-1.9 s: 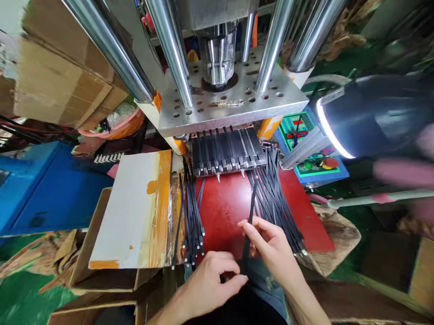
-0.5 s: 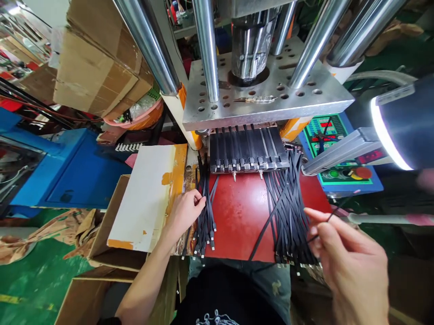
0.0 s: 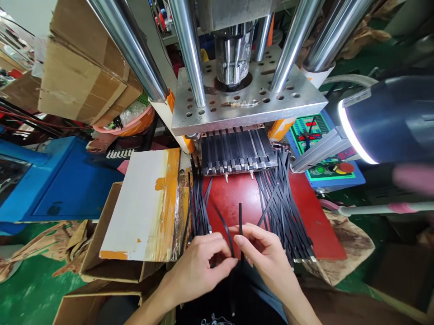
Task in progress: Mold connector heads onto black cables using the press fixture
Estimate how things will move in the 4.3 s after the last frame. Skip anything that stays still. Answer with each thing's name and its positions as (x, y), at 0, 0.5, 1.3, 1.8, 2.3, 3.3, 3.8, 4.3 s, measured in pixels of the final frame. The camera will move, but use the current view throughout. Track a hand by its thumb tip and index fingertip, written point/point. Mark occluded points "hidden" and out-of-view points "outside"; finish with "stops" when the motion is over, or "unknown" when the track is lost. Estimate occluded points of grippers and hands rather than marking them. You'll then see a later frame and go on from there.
black flat cable: (241, 237) (248, 237) (247, 238) (269, 169) (257, 151) stops
black flat cable: (227, 233) (253, 237) (253, 239) (277, 169) (263, 151) (265, 149) stops
left hand: (232, 256)/(225, 268) (239, 271)/(237, 269) (282, 223)/(258, 222) (253, 138)/(248, 145) (255, 175)/(258, 161) (261, 146)/(255, 132) (238, 192)/(247, 182) unknown
right hand: (233, 234)/(225, 234) (246, 235)/(250, 254) (251, 228)/(249, 247) (272, 189)/(282, 203) (252, 138)/(263, 147) (264, 134)/(254, 129) (297, 168)/(287, 150) (294, 259)/(303, 271)

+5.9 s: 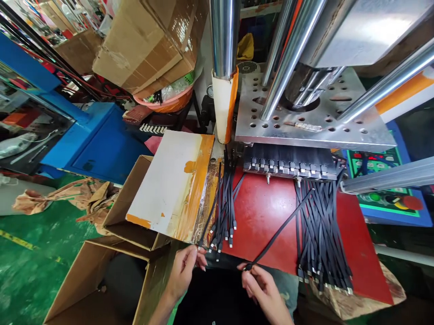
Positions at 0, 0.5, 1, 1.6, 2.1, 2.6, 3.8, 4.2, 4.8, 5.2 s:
left hand: (196, 248)/(206, 259) (207, 246)/(210, 269) (216, 257)/(217, 278) (218, 217)/(215, 226) (213, 206)/(215, 211) (214, 205)/(215, 207) (187, 244)/(178, 270) (194, 242)/(193, 235) (193, 263)/(189, 272) (213, 199)/(213, 196)
right hand: (244, 272)/(239, 276) (267, 268)/(260, 288) unknown

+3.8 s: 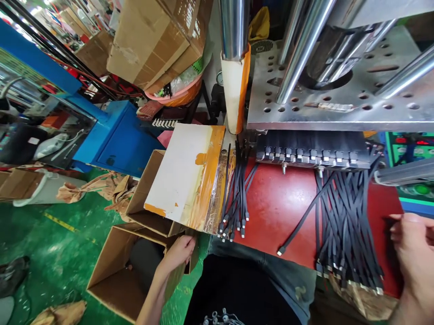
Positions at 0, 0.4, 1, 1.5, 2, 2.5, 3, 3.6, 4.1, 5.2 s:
bunch of molded black cables: (311, 148) (311, 148) (311, 148) (311, 148) (311, 148) (311, 148) (311, 148) (292, 136) (327, 127) (307, 276)
left hand: (200, 232)/(192, 255) (207, 231)/(206, 225) (207, 250)/(203, 257) (224, 189)/(225, 187) (221, 177)/(221, 177) (220, 178)/(221, 176) (219, 180)/(222, 177) (219, 178)/(223, 177) (227, 188)/(229, 178) outside

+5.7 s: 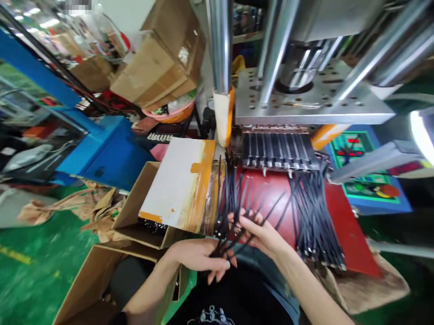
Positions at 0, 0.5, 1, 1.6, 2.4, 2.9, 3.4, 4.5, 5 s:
bunch of molded black cables: (239, 221) (180, 184) (182, 180) stops
black flat cable: hidden hidden (237, 193) (238, 221) (266, 240) (286, 223) (270, 222) (250, 150) (245, 147)
black flat cable: (283, 207) (283, 207) (283, 207) (283, 207) (275, 240) (292, 224) (278, 223) (256, 152) (251, 147)
left hand: (235, 274)/(228, 281) (179, 203)/(172, 197) (246, 261)/(244, 237) (242, 223)/(248, 224) (274, 243)/(276, 262) (279, 241)/(280, 230) (295, 211)/(289, 224) (246, 134)/(247, 131) (247, 166)/(254, 160)
right hand: (237, 218)/(228, 221) (223, 198)/(223, 194) (246, 217)/(247, 222) (246, 254)/(252, 270) (254, 290)/(251, 314) (280, 218)/(271, 227) (271, 223)/(267, 234) (253, 141)/(263, 155) (249, 138)/(258, 146)

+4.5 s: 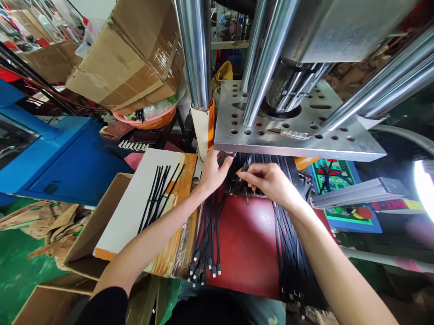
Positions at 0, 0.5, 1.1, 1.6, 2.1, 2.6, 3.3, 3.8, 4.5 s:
black flat cable: (240, 178) (234, 170) hidden hidden (237, 172) stops
black flat cable: hidden hidden hidden hidden (208, 221) (210, 225) (233, 248) (268, 269) (259, 275)
black flat cable: hidden hidden hidden hidden (293, 243) (301, 256) (240, 261) (272, 278) (265, 279)
left hand: (230, 156)/(231, 152) (230, 194)/(238, 186) (243, 203)/(240, 177) (239, 155)/(236, 155) (207, 226)/(206, 232) (212, 227)/(209, 238) (247, 295)/(240, 314) (250, 300)/(253, 282) (277, 259)/(279, 268)
right hand: (236, 172)/(248, 185) (233, 163)/(243, 170) (252, 180)/(240, 172) (246, 146)/(237, 140) (296, 251)/(301, 256) (302, 274)/(303, 283) outside (258, 277)/(247, 288) (258, 263)/(252, 279)

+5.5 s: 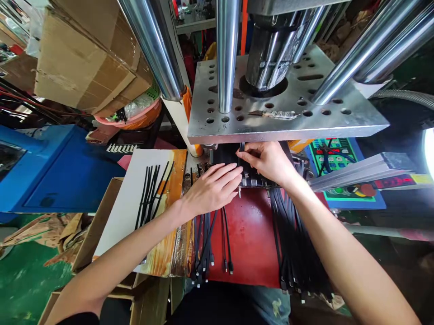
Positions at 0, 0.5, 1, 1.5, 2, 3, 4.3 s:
black flat cable: hidden hidden hidden hidden (208, 219) (288, 253) (280, 195)
black flat cable: hidden hidden hidden hidden (303, 230) (292, 266) (288, 197)
left hand: (233, 191)/(243, 179) (247, 198)/(247, 177) (243, 160)/(240, 148) (221, 206)/(214, 208) (208, 221)/(206, 227) (281, 301)/(279, 284) (253, 150)/(250, 156)
right hand: (235, 151)/(244, 162) (247, 157)/(245, 151) (251, 145)/(242, 144) (283, 213)/(288, 201) (301, 237)/(300, 240) (279, 271)/(281, 293) (277, 212)/(290, 231)

